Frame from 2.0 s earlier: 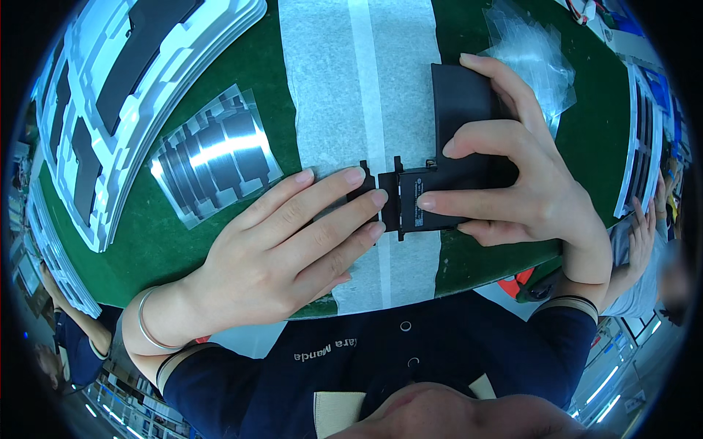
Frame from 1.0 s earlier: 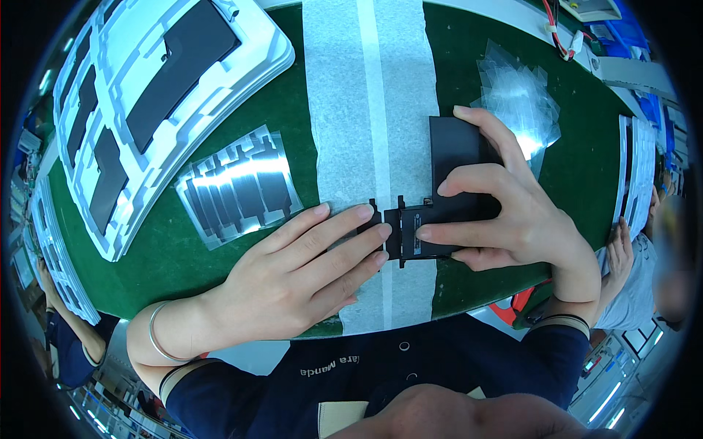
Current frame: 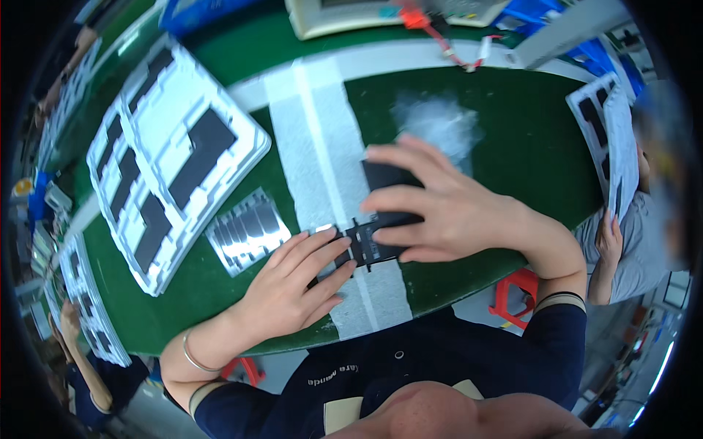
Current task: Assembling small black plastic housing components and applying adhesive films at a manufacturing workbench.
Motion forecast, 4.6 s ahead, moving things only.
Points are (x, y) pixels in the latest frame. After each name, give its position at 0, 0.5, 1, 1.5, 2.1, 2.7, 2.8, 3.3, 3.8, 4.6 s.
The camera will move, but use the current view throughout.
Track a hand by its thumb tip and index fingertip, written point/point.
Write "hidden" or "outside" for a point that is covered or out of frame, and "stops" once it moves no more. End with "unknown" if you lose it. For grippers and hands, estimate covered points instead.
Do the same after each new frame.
black L-shaped housing component: (389, 217) (384, 219) (380, 220) (366, 189) (358, 192) (363, 199) (364, 201) (346, 208) (330, 187) (335, 188)
black adhesive film strip: (342, 252) (340, 253) (338, 254) (328, 157) (334, 143) (362, 129) (333, 159) stops
left hand: (334, 300)/(350, 268) (320, 268)/(334, 239) (327, 229)/(341, 205) (301, 191)/(298, 145) (331, 188)/(302, 133) (327, 198)/(330, 176) (327, 199)/(329, 178) (325, 201)/(324, 187) (300, 182)/(298, 178) (286, 172)/(286, 171)
right hand: (414, 262)/(391, 245) (437, 313)/(426, 300) (411, 220)/(356, 195) (393, 205)/(364, 168) (378, 181)/(397, 158) (403, 128)/(411, 134) (391, 133)/(415, 131) (361, 204)/(368, 181) (354, 196)/(359, 166) (362, 190)/(369, 116)

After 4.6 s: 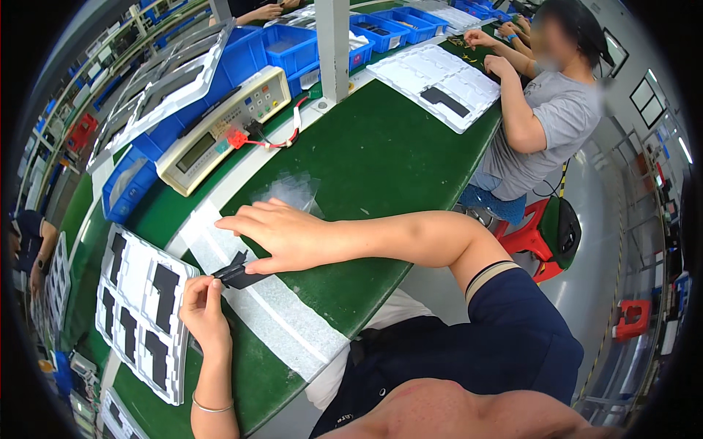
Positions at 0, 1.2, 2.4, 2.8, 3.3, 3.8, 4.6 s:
black L-shaped housing component: (242, 277) (241, 268) (260, 285) (256, 294) (265, 293) (267, 292) (255, 293)
left hand: (215, 282)/(214, 282) (222, 274)/(219, 273) (247, 289)/(213, 260) (235, 285)/(237, 276) (240, 285)/(243, 288) (242, 285)/(242, 289) (228, 286)/(229, 294)
right hand: (253, 268)/(223, 224) (257, 269)/(254, 249) (240, 272)/(252, 258) (252, 282)/(255, 269) (304, 404)/(306, 411) (293, 409)/(299, 405) (291, 381)/(271, 371)

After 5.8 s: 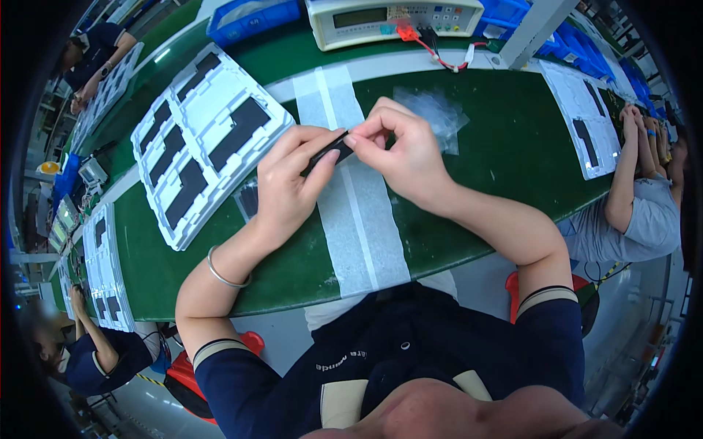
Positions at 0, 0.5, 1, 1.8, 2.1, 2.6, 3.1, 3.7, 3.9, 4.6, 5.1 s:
black L-shaped housing component: (330, 154) (312, 106) (338, 158) (348, 182) (333, 184) (338, 182) (341, 176) (354, 180) (355, 187) (366, 192) (362, 195)
left hand: (333, 153)/(340, 131) (310, 131)/(312, 101) (323, 149)/(313, 152) (326, 170)/(330, 163) (316, 166)/(323, 157) (317, 165)/(325, 157) (325, 161)/(335, 156) (341, 168)/(347, 162) (343, 174)/(348, 170) (350, 192)/(363, 188) (341, 184)/(356, 180)
right hand: (349, 143)/(357, 142) (298, 192)/(317, 102) (358, 149)/(357, 124) (334, 159)/(338, 146) (325, 155)/(335, 146) (328, 160)/(318, 138) (355, 144)/(337, 141) (349, 131)/(351, 138) (346, 145)/(349, 151) (359, 156)/(353, 162) (350, 159)/(365, 162)

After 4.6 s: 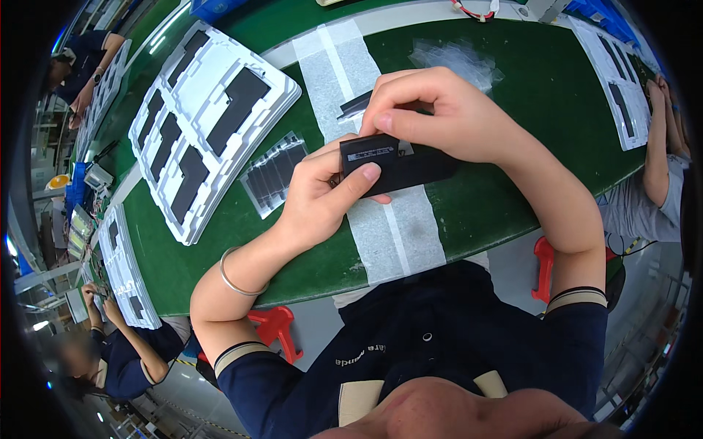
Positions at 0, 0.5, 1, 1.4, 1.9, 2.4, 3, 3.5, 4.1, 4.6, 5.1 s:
black L-shaped housing component: (393, 168) (390, 170) (387, 171) (402, 192) (379, 160) (351, 128) (192, 79) (197, 85) (214, 68) stops
black adhesive film strip: (355, 104) (355, 104) (355, 104) (355, 104) (355, 104) (355, 104) (355, 104) (355, 104) (358, 105) (353, 102) (325, 138)
left hand: (374, 168)/(389, 161) (363, 158)/(381, 151) (364, 158)/(379, 154) (387, 177)/(395, 173) (358, 154)/(363, 144) (335, 129)/(354, 129) (190, 100)/(192, 83) (203, 108)/(200, 92) (211, 107)/(209, 87) (312, 125)/(312, 93) (331, 149)/(335, 144)
right hand: (383, 126)/(375, 132) (371, 129)/(390, 131) (369, 137)/(374, 134) (366, 163)/(376, 160) (358, 103)/(368, 111) (399, 39)/(395, 64) (385, 56)/(389, 83) (380, 71)/(388, 94) (380, 86)/(382, 90) (368, 101)/(363, 82) (342, 139)/(341, 97)

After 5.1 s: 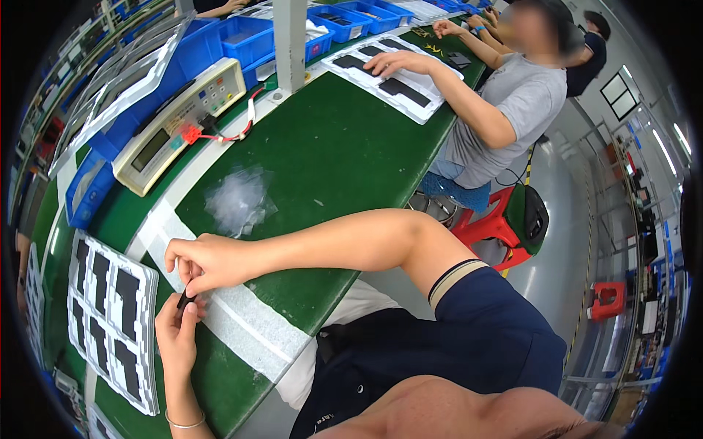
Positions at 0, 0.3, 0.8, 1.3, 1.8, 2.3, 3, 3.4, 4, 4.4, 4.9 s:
black adhesive film strip: (185, 300) (193, 313) (222, 321) (199, 310) (219, 326) (223, 326) (226, 326) stops
left hand: (193, 305)/(196, 299) (181, 304)/(186, 298) (221, 326)/(214, 323) (191, 307)/(190, 307) (214, 320)/(211, 320) stops
right hand: (193, 296)/(176, 267) (200, 302)/(177, 271) (204, 322)/(183, 293) (206, 310)/(200, 286) (217, 328)/(222, 304) (221, 324)/(225, 309) stops

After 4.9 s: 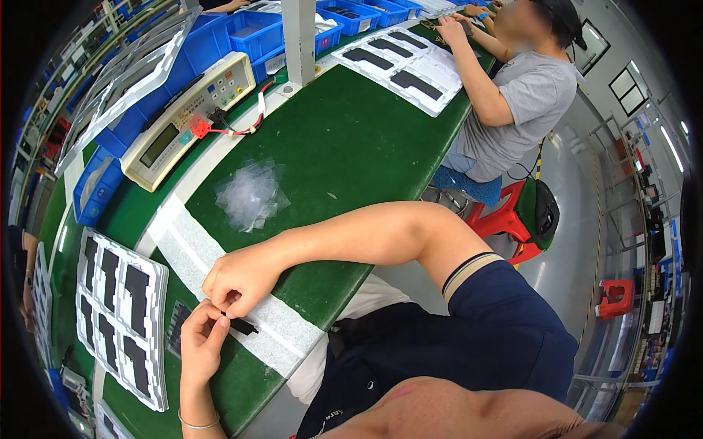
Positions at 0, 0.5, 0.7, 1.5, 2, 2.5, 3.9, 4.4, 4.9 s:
black adhesive film strip: (242, 325) (242, 326) (239, 324) (237, 321) (234, 321) (231, 323) (229, 325) (234, 305) (243, 302)

